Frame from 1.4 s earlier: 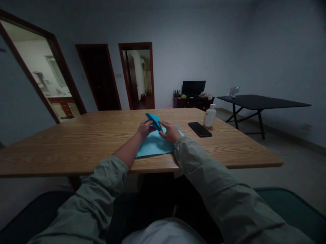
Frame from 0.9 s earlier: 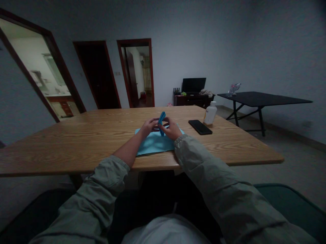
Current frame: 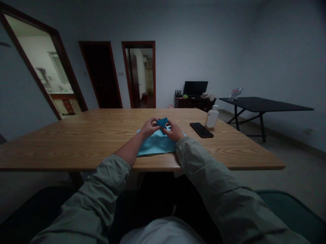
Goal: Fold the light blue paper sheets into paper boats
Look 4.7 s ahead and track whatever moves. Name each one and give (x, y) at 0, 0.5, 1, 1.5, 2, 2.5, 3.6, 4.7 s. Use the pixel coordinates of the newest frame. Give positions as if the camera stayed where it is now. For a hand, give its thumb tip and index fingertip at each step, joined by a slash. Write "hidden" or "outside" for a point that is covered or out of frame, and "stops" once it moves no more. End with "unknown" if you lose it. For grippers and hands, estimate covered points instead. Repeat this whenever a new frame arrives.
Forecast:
bright blue paper sheet: (162, 123) (164, 121) (163, 121) (163, 124) (165, 124) (161, 125) (161, 130) (161, 130)
left hand: (162, 127)/(158, 122) (161, 126)/(158, 125) (160, 126)/(160, 126) (163, 124)/(160, 124) (163, 125)/(163, 119) (160, 129)/(161, 122) (158, 136)/(157, 135) (151, 132)/(154, 131)
right hand: (162, 128)/(162, 122) (166, 125)/(168, 125) (163, 126)/(163, 127) (162, 125)/(163, 127) (161, 127)/(163, 119) (163, 130)/(160, 121) (164, 136)/(162, 134) (170, 133)/(168, 131)

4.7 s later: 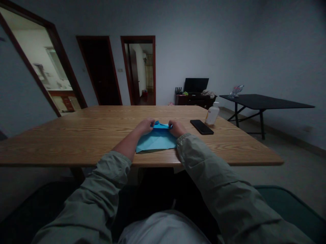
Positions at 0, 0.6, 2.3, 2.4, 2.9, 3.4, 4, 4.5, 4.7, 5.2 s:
bright blue paper sheet: (161, 126) (161, 117) (159, 114) (162, 114) (159, 135) (158, 139) (159, 139) (159, 135) stops
left hand: (151, 128)/(154, 127) (150, 123)/(153, 121) (139, 110)/(136, 114) (141, 113)/(138, 115) (143, 133)/(142, 133) (141, 135)/(137, 134) (140, 135)/(139, 131) (141, 126)/(137, 123) (139, 126)/(137, 123) (140, 127)/(141, 127)

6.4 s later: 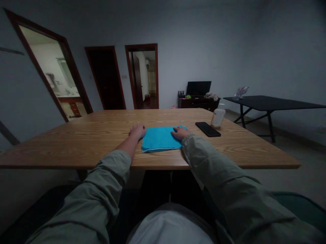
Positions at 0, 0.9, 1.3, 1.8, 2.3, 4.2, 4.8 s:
bright blue paper sheet: (163, 138) (167, 139) (166, 139) (164, 138) (164, 138) (165, 138) (172, 127)
left hand: (145, 129)/(145, 129) (167, 135)/(164, 129) (163, 135)/(159, 129) (156, 132)/(151, 128) (155, 132)/(150, 128) (149, 131)/(148, 130) (153, 135)/(152, 130)
right hand: (171, 132)/(174, 128) (172, 131)/(174, 128) (172, 131)/(174, 129) (172, 132)/(174, 129) (173, 132)/(174, 129) (167, 148)/(163, 134) (169, 135)/(165, 132)

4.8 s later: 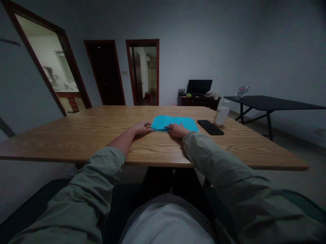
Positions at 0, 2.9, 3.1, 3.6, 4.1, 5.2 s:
left hand: (152, 131)/(151, 126) (153, 127)/(152, 128) (151, 127)/(152, 126) (150, 125)/(152, 125) stops
right hand: (168, 131)/(164, 128) (173, 132)/(173, 130) (171, 131)/(172, 128) (173, 131)/(172, 127) (178, 127)/(175, 126) (175, 132)/(173, 127)

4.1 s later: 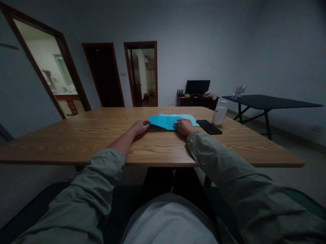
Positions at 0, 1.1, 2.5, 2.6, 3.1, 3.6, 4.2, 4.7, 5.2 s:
bright blue paper sheet: (167, 122) (166, 122) (178, 145) (177, 145) (166, 148) (168, 157) (171, 136) (170, 129) (165, 108)
left hand: (149, 126)/(151, 123) (148, 124)/(150, 124) (165, 155)/(167, 145) (165, 155)/(167, 145) (151, 136)/(153, 129) (154, 137)/(155, 132) (159, 131)/(151, 138) (159, 119)/(165, 132) (147, 112)/(160, 120)
right hand: (176, 126)/(174, 125) (174, 131)/(172, 126) (198, 138)/(200, 126) (189, 135)/(196, 121) (169, 155)/(168, 144) (183, 177)/(172, 154) (184, 140)/(174, 132) (181, 126)/(173, 115) (174, 99)/(170, 95)

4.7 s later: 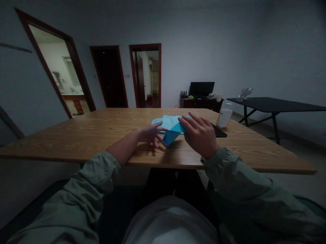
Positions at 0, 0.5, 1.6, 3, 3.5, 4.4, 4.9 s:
bright blue paper sheet: (174, 132) (169, 110) (169, 140) (170, 136) (169, 135) (168, 130) (168, 132)
left hand: (162, 122)/(168, 134) (151, 114)/(163, 122) (161, 130)/(163, 128) (165, 132)/(161, 134) (165, 127)/(165, 128) (164, 125)/(164, 124) (164, 120)/(166, 118)
right hand: (185, 129)/(177, 118) (179, 101)/(174, 97) (181, 150)/(177, 150) (174, 130)/(175, 129) (174, 132)/(175, 131) (175, 130)/(174, 129) (169, 128)/(169, 120)

